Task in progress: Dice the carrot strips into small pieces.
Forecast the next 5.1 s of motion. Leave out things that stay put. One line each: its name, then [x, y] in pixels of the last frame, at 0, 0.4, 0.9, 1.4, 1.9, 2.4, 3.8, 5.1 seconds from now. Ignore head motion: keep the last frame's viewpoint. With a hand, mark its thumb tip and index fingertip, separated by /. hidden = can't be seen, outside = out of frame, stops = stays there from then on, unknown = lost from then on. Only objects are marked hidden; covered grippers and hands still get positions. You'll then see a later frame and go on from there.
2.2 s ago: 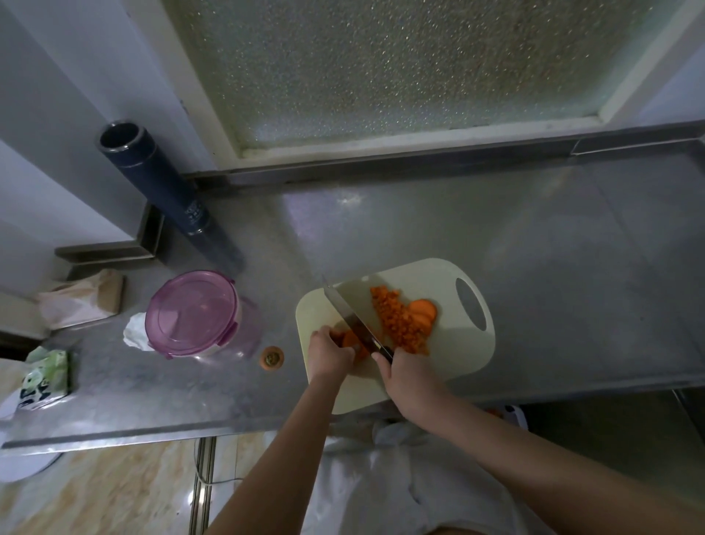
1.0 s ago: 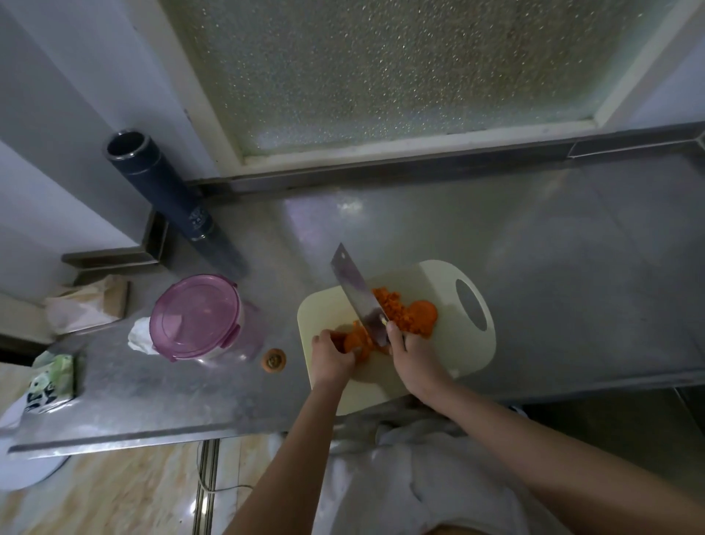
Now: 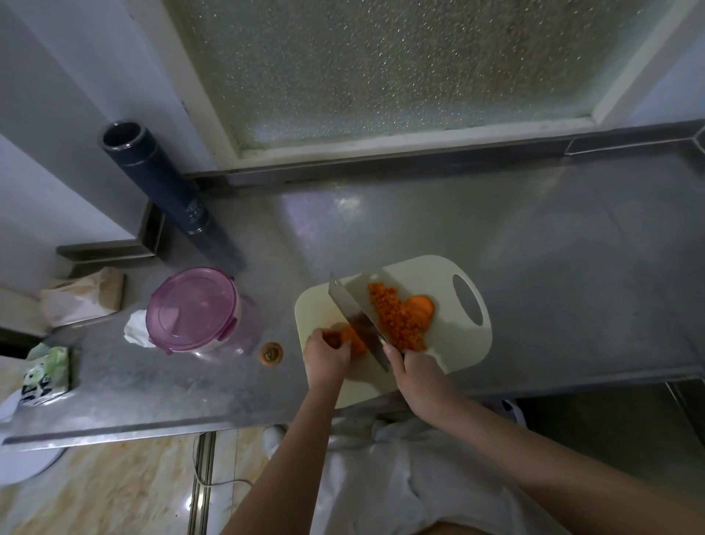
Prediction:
kitchen knife with black handle: [361, 323] [359, 324] [346, 314] [351, 306] [350, 321] [343, 320] [351, 322] [348, 309]
right hand: [386, 340]/[395, 374] [381, 342]/[389, 371] [364, 335]/[376, 355] [374, 327]/[384, 354] [374, 344]/[385, 364] [360, 341]/[375, 354] [373, 341]/[385, 370] [371, 330]/[386, 363]

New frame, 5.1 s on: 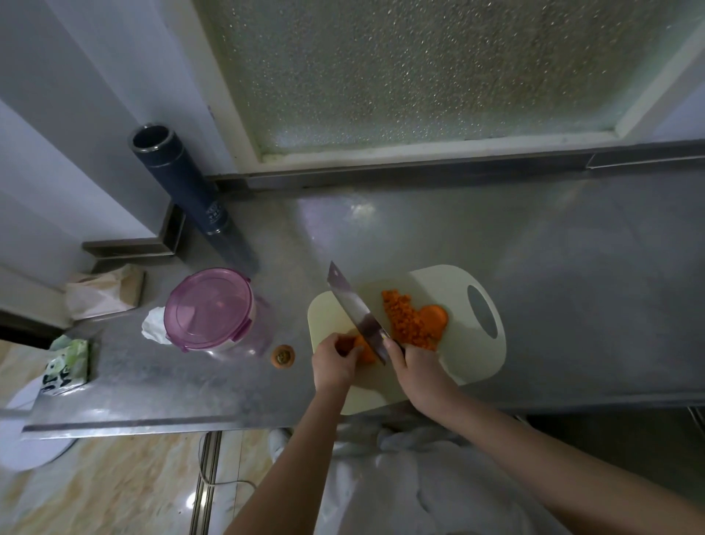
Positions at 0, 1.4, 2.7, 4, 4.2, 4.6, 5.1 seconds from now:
kitchen knife with black handle: [362, 315] [357, 317] [355, 328] [361, 320] [360, 323] [356, 326] [349, 325]
bunch of carrot strips: [360, 349] [363, 347] [369, 339] [364, 348] [367, 345] [373, 339] [374, 336]
right hand: [384, 338]/[398, 371] [373, 339]/[386, 359] [370, 349]/[385, 369] [383, 343]/[390, 370] [382, 348]/[391, 379] [376, 349]/[387, 376] [363, 348]/[380, 364]

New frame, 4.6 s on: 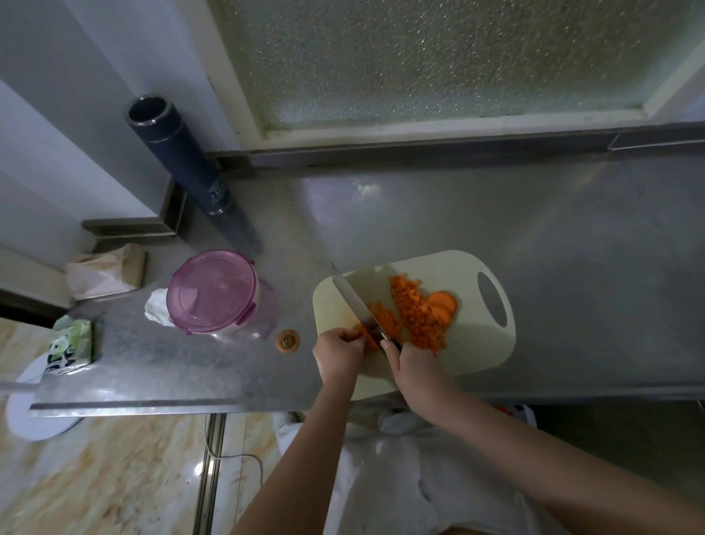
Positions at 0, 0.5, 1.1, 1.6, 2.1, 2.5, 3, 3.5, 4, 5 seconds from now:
kitchen knife with black handle: [362, 312] [355, 311] [370, 300] [366, 315] [358, 315] [353, 315] [366, 297] [365, 313] [357, 313] [365, 308]
bunch of carrot strips: [379, 325] [379, 321] [372, 333] [377, 328] [378, 325] [379, 324] [367, 336] [381, 325] stops
right hand: [383, 336]/[394, 363] [370, 335]/[386, 351] [394, 324]/[405, 353] [385, 341]/[397, 367] [375, 342]/[390, 356] [368, 341]/[386, 348] [385, 326]/[396, 347] [383, 345]/[394, 369] [376, 344]/[388, 355] [383, 341]/[392, 360]

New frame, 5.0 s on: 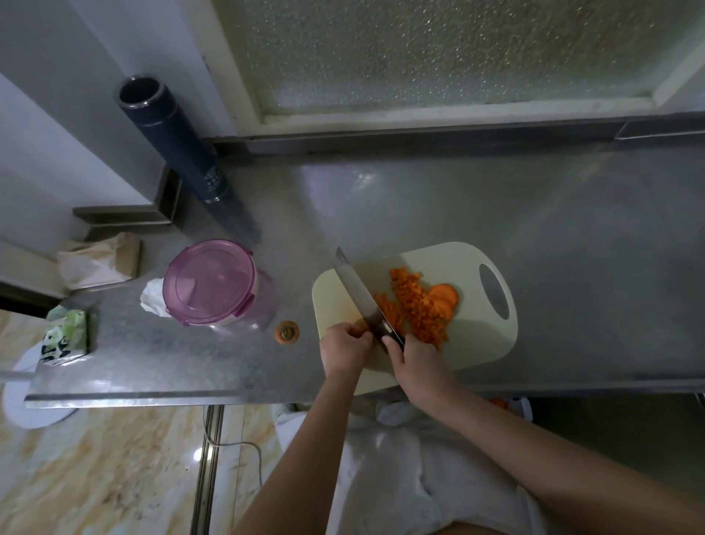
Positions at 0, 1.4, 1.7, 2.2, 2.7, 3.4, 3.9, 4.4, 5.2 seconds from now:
kitchen knife with black handle: [366, 300] [375, 314] [384, 348] [387, 352] [387, 341] [409, 285] [425, 275] [422, 280] [422, 291]
bunch of carrot strips: [383, 314] [390, 312] [390, 312] [398, 309] [386, 305] [389, 319] [396, 325] [384, 324] [368, 317]
left hand: [365, 331]/[362, 340] [287, 309]/[286, 293] [377, 309]/[371, 285] [396, 311]/[397, 310] [393, 319]/[381, 293] [374, 265]/[376, 272] [387, 322]/[410, 304] [371, 353]/[385, 318] [396, 322]/[398, 313]
right hand: [384, 333]/[393, 353] [410, 341]/[421, 339] [409, 365]/[422, 350] [412, 367]/[421, 347] [414, 362]/[425, 343] [436, 315]/[447, 335] [445, 300]/[451, 328] [443, 310]/[448, 336] [437, 313]/[443, 339]

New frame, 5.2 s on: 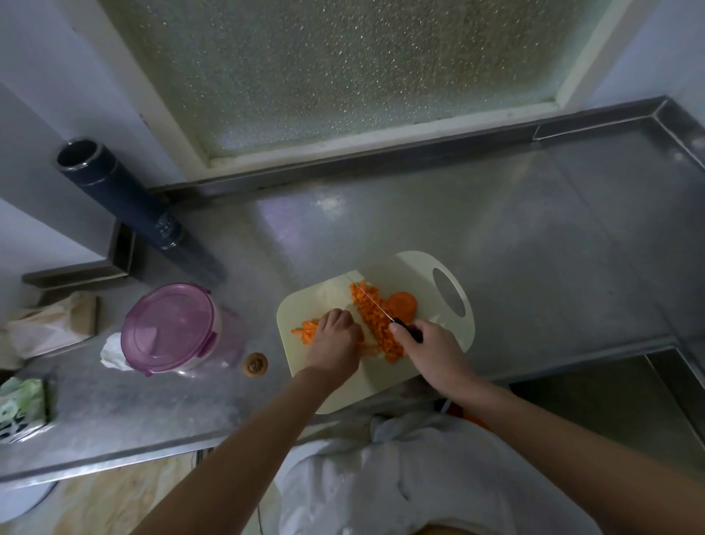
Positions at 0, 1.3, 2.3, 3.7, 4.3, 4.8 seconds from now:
kitchen knife with black handle: [374, 302] [364, 301] [359, 304] [348, 301] [350, 315] [346, 323]
left hand: [359, 336]/[361, 327] [355, 355]/[334, 310] [376, 348]/[347, 335] [349, 357]/[350, 349] [343, 353]/[343, 338] [341, 372]/[347, 359]
right hand: [392, 321]/[401, 345] [385, 324]/[396, 350] [383, 330]/[395, 358] [370, 327]/[379, 343] [373, 342]/[387, 361] [367, 351]/[381, 359]

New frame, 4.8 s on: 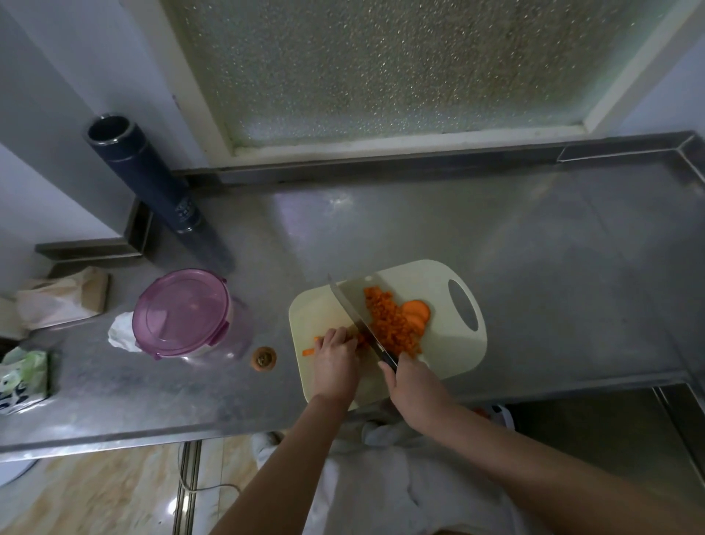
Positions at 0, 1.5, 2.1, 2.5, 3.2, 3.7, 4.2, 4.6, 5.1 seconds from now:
kitchen knife with black handle: [360, 325] [359, 325] [352, 308] [366, 303] [359, 324] [353, 310] [365, 307] [363, 319] [355, 318]
left hand: [349, 374]/[357, 362] [352, 376]/[354, 362] [352, 362]/[354, 359] [357, 350]/[346, 319] [351, 371]/[353, 354] [351, 371]/[354, 353] [351, 361]/[348, 332] [354, 353]/[348, 337] [350, 365]/[353, 353]
right hand: [381, 355]/[392, 365] [384, 353]/[392, 369] [378, 333]/[386, 347] [389, 332]/[396, 357] [382, 356]/[389, 368] [376, 342]/[383, 350] [386, 341]/[396, 359] [385, 352]/[392, 367] [374, 353]/[383, 363]

